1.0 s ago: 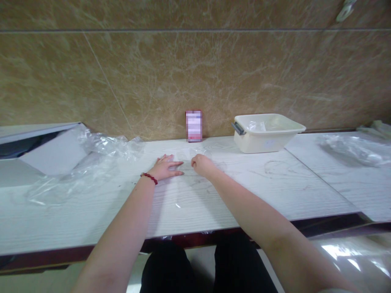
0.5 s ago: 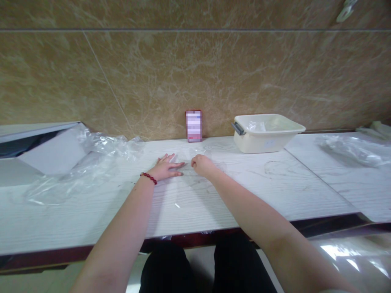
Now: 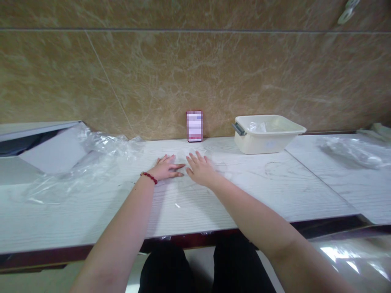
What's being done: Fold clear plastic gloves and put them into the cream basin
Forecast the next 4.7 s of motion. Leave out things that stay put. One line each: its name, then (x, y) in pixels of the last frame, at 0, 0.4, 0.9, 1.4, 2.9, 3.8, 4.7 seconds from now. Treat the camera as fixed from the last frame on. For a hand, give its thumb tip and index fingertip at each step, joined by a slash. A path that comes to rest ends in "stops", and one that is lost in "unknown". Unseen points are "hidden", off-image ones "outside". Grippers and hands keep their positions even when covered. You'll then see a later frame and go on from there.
clear plastic glove: (192, 173) (192, 174) (192, 174) (192, 174) (202, 173) (205, 168) (207, 170)
left hand: (181, 175)/(181, 166) (181, 175)/(182, 165) (180, 175)/(180, 164) (180, 176)/(180, 164) (185, 164)/(186, 161) (219, 192)/(219, 177) (207, 159)/(211, 160)
right hand: (188, 168)/(187, 158) (184, 174)/(187, 164) (185, 174)/(190, 163) (191, 170)/(196, 161) (227, 165)/(227, 166) (224, 163)/(222, 163) (216, 162)/(214, 158)

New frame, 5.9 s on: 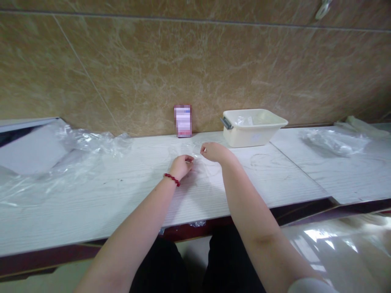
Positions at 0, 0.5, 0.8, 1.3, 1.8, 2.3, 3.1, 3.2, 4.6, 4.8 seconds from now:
clear plastic glove: (196, 167) (196, 167) (195, 170) (194, 171) (195, 172) (193, 169) (192, 167) (192, 167) (190, 169) (189, 170)
left hand: (194, 165)/(194, 161) (191, 166)/(195, 161) (191, 166)/(194, 161) (191, 166)/(192, 161) (198, 170)/(192, 163) (201, 175)/(201, 164) (203, 189)/(202, 172) unknown
right hand: (203, 152)/(201, 153) (206, 160)/(204, 159) (205, 170)/(202, 164) (205, 177)/(202, 166) (209, 182)/(202, 165) (209, 183)/(202, 165) (205, 182)/(200, 164) (207, 185)/(201, 165) (206, 177)/(202, 161) (206, 177)/(202, 163)

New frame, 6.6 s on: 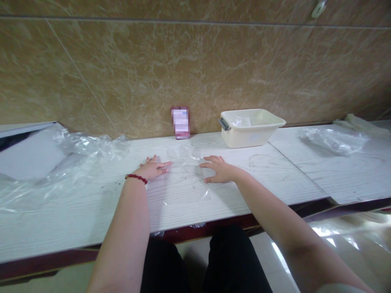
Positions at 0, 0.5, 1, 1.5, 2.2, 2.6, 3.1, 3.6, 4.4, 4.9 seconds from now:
clear plastic glove: (186, 173) (186, 173) (185, 174) (183, 174) (184, 175) (183, 177) (183, 190) (192, 191) stops
left hand: (169, 169)/(169, 163) (168, 171)/(168, 164) (167, 171)/(166, 159) (159, 178)/(162, 170) (167, 186)/(172, 174) (166, 189)/(173, 175) (158, 228)/(176, 190) (172, 203)/(180, 199) (178, 207)/(189, 198) (173, 203)/(184, 197)

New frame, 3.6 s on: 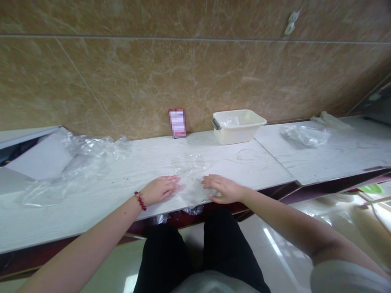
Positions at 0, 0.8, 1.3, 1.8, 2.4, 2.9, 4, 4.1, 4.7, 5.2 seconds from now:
clear plastic glove: (190, 181) (191, 180) (191, 179) (189, 171) (186, 169) (186, 166) (188, 170) (189, 170) (188, 173) (186, 173)
left hand: (174, 192)/(181, 189) (180, 194)/(188, 187) (175, 191)/(184, 186) (178, 169)/(177, 170) (176, 163)/(177, 165) (179, 163)/(175, 160) (181, 174)/(178, 165) (180, 175)/(178, 167) (176, 174)/(175, 169) (175, 174)/(175, 168)
right hand: (212, 200)/(204, 190) (211, 194)/(204, 186) (210, 185)/(205, 185) (202, 166)/(204, 169) (199, 162)/(201, 156) (200, 159)/(201, 153) (199, 171)/(200, 160) (200, 172)/(200, 161) (201, 174)/(200, 163) (199, 170)/(197, 163)

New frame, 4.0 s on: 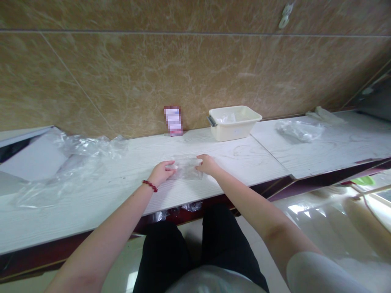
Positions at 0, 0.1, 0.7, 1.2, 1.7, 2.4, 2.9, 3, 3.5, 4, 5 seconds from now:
clear plastic glove: (185, 168) (185, 168) (184, 171) (183, 170) (184, 171) (187, 172) (186, 172) (186, 172) (178, 173) (180, 172) (183, 172)
left hand: (178, 171)/(175, 163) (177, 173)/(175, 164) (173, 171)/(172, 167) (172, 171)/(172, 166) (169, 174)/(173, 167) (183, 175)/(182, 165) (177, 172)/(174, 163) (176, 173)/(174, 164) (170, 172)/(167, 161) (176, 170)/(179, 162) (168, 180)/(165, 165)
right hand: (196, 168)/(197, 158) (196, 169)/(197, 158) (197, 171)/(196, 160) (195, 167)/(193, 160) (197, 168)/(197, 163) (197, 170)/(196, 166) (198, 166)/(194, 159) (198, 165)/(195, 160) (182, 170)/(185, 160) (178, 177)/(181, 164) (199, 171)/(201, 160)

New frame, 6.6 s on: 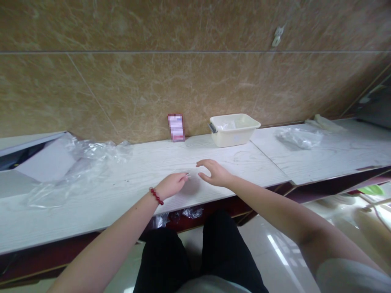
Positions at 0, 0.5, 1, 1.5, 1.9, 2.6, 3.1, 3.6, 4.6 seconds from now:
clear plastic glove: (189, 174) (190, 161) (179, 154) (181, 160) (180, 158) (183, 157) (182, 156) (180, 152) (179, 151)
left hand: (188, 177)/(191, 179) (180, 157)/(188, 157) (168, 149)/(174, 146) (173, 156)/(178, 153) (172, 155)/(174, 149) (174, 156)/(174, 154) (170, 154)/(172, 157) (175, 156)/(173, 153) (175, 155)/(171, 150)
right hand: (200, 174)/(197, 167) (210, 150)/(200, 153) (193, 143)/(185, 149) (190, 153)/(188, 152) (190, 151)/(186, 150) (192, 152)/(191, 152) (192, 153)/(194, 154) (190, 149)/(191, 146) (187, 152)/(190, 145)

